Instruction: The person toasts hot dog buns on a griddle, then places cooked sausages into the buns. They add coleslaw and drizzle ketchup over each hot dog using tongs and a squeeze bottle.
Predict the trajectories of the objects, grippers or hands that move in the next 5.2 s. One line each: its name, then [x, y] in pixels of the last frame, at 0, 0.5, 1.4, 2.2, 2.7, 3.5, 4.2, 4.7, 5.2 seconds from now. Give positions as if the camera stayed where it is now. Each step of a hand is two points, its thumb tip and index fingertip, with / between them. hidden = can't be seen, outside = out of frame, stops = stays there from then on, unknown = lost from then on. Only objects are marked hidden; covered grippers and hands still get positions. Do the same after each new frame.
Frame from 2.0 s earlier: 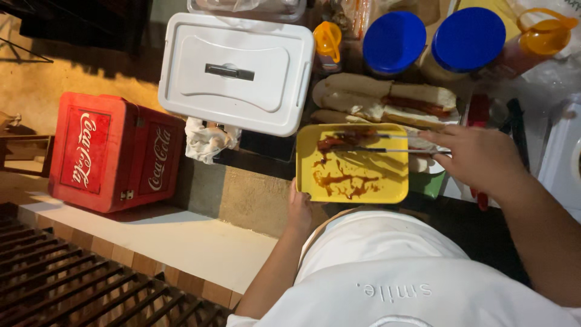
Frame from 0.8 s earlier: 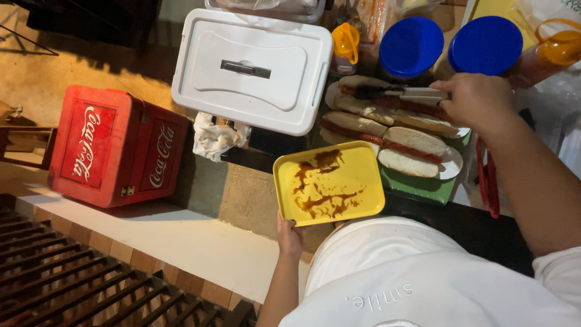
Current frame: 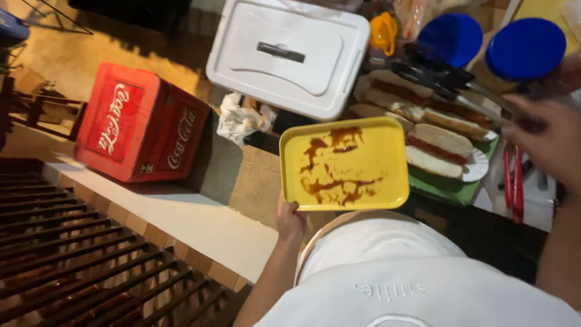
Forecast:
sauce-smeared yellow tray: [344, 163] [278, 51] [263, 52] stops
metal tongs with black tips: [463, 89] [329, 57] [286, 57] stops
plastic coleslaw jar: [504, 71] [504, 71] [504, 71] [504, 71] [504, 71] [504, 71] [499, 70] [452, 95] [401, 130]
blue screw lid: [526, 49] [526, 49] [526, 49] [526, 49] [526, 49] [526, 49] [519, 46] [495, 57] [451, 110]
left hand: [294, 202]/[292, 180] [226, 73]/[238, 67] [195, 69]/[188, 56] [328, 179]/[343, 172] [331, 183]/[344, 177] [348, 181]/[358, 166] [365, 170]/[376, 156] [421, 90]/[467, 57] [368, 116]/[415, 97]
right hand: [504, 131]/[506, 101] [373, 95]/[371, 59] [339, 157]/[330, 133] [439, 215]/[440, 205] [440, 225]/[443, 215] [483, 144]/[502, 125] [486, 79]/[531, 8] [466, 121]/[497, 16] [439, 203]/[417, 165]

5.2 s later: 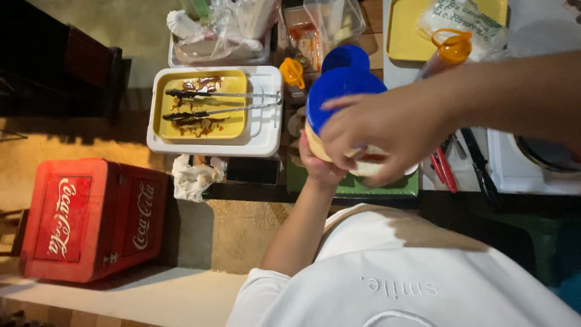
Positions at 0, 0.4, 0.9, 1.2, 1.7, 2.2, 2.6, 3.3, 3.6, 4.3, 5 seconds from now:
metal tongs with black tips: [222, 103] [222, 103] [222, 103] [222, 103] [222, 103] [222, 103] [222, 103] [222, 103] [222, 103] [229, 95] [269, 105]
plastic coleslaw jar: [331, 134] [332, 134] [330, 138] [334, 145] [336, 140] [346, 131] [300, 164] [278, 197] [274, 195] [269, 208] [279, 195]
blue screw lid: [343, 102] [345, 116] [345, 113] [358, 127] [354, 116] [370, 66] [402, 55] [386, 80] stops
left hand: [299, 131]/[331, 104] [299, 131]/[331, 102] [303, 130]/[332, 103] [305, 128]/[337, 107] [305, 126]/[336, 104] [302, 131]/[333, 109] [280, 151]/[302, 129] [270, 177]/[296, 157] [267, 183]/[294, 162] [237, 213]/[258, 182] [237, 212]/[258, 179]
right hand: [368, 177]/[341, 153] [374, 147]/[307, 111] [353, 155]/[310, 79] [393, 142]/[332, 165] [373, 156]/[315, 89] [403, 96]/[339, 37] [428, 42]/[400, 36] [458, 189]/[480, 173] [461, 188]/[479, 167] [274, 107]/[250, 79] [307, 126]/[298, 100]

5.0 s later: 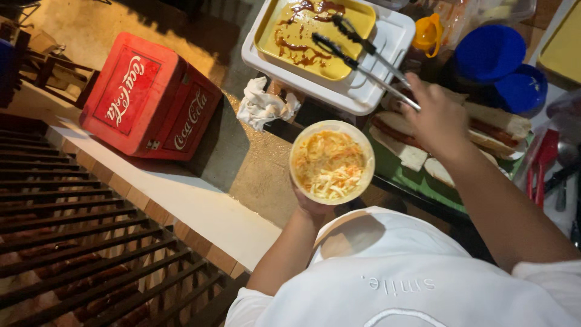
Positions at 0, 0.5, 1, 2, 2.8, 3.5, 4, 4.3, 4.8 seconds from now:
metal tongs with black tips: [374, 66] [426, 131] [483, 202] [576, 192] [507, 198] [514, 203] [529, 219] [526, 212] [525, 201]
plastic coleslaw jar: [331, 163] [365, 159] [398, 180] [393, 150] [384, 158] [376, 164] [374, 163] [376, 163] [379, 161]
left hand: [294, 164]/[327, 141] [316, 154]/[346, 128] [355, 152]/[393, 136] [354, 137]/[391, 129] unknown

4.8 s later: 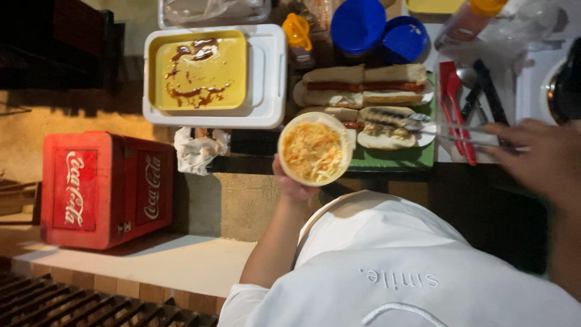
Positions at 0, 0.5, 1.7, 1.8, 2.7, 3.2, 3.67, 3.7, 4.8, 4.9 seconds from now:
metal tongs with black tips: [440, 130] [411, 145] [410, 127] [408, 127] [420, 111] [417, 115] [427, 107] [428, 105] [370, 125] [382, 127]
plastic coleslaw jar: [315, 149] [332, 148] [325, 135] [326, 134] [327, 132] [325, 131] [325, 131] [325, 131] [288, 172] [288, 171]
left hand: [276, 157]/[301, 135] [287, 149]/[310, 121] [284, 145]/[310, 121] [286, 144]/[311, 121] [287, 144]/[313, 120] [286, 143]/[313, 120] [286, 142]/[315, 120] [286, 143]/[314, 122] [259, 182]/[275, 160] [258, 181]/[275, 159]
right hand: [478, 154]/[482, 130] [463, 160]/[453, 124] [475, 145]/[467, 122] [470, 145]/[461, 120] [488, 134]/[480, 124] [483, 139]/[474, 128] [497, 136]/[493, 127] [499, 135]/[494, 125] [405, 141]/[403, 120] [419, 144]/[418, 123]

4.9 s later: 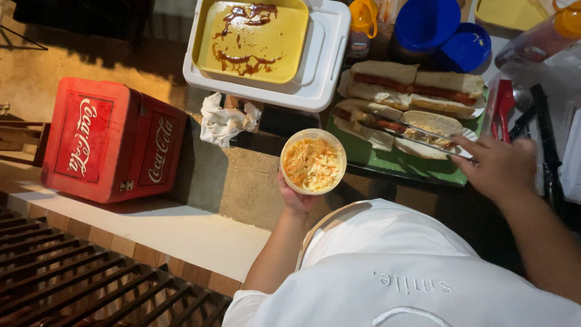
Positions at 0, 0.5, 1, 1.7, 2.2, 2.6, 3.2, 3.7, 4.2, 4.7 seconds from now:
metal tongs with black tips: [420, 136] [418, 137] [430, 143] [409, 131] [399, 130] [398, 128] [437, 144] [446, 164] [468, 148] [501, 119]
plastic coleslaw jar: [313, 163] [312, 163] [311, 164] [309, 164] [312, 164] [311, 166] [309, 162] [344, 151] [383, 133] [414, 105]
left hand: [282, 166]/[303, 147] [278, 167]/[302, 147] [279, 166]/[302, 147] [276, 167]/[301, 147] [279, 167]/[304, 146] [276, 167]/[302, 146] [275, 167]/[298, 145] [299, 152]/[327, 130] [338, 134]/[363, 109] [368, 106]/[401, 87]
right hand: [456, 161]/[460, 140] [455, 163]/[459, 142] [468, 167]/[473, 150] [441, 156]/[445, 136] [434, 151]/[438, 135] [435, 147]/[437, 129] [479, 164]/[485, 147] [491, 190]/[487, 152] [531, 171]/[517, 140] outside

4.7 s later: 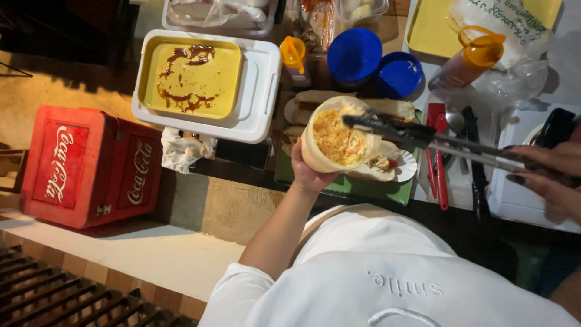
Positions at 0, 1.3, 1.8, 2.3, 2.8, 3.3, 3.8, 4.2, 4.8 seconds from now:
metal tongs with black tips: [436, 141] [423, 118] [422, 121] [433, 125] [443, 122] [415, 118] [450, 132] [452, 127] [454, 130]
plastic coleslaw jar: [340, 135] [314, 147] [314, 147] [314, 147] [308, 148] [305, 151] [307, 150] [307, 151] [316, 147]
left hand: [296, 138]/[329, 118] [276, 152]/[302, 133] [276, 150]/[303, 130] [275, 150]/[303, 130] [270, 153]/[297, 132] [268, 155]/[295, 136] [269, 155]/[296, 135] [269, 156]/[296, 135] [277, 151]/[303, 130]
right hand: [519, 180]/[510, 170] [465, 135]/[472, 120] [462, 140]/[464, 122] [479, 146]/[485, 126] [482, 140]/[489, 124] [452, 138]/[458, 121] [490, 147]/[493, 130] [489, 145]/[494, 128] [494, 161]/[497, 141]

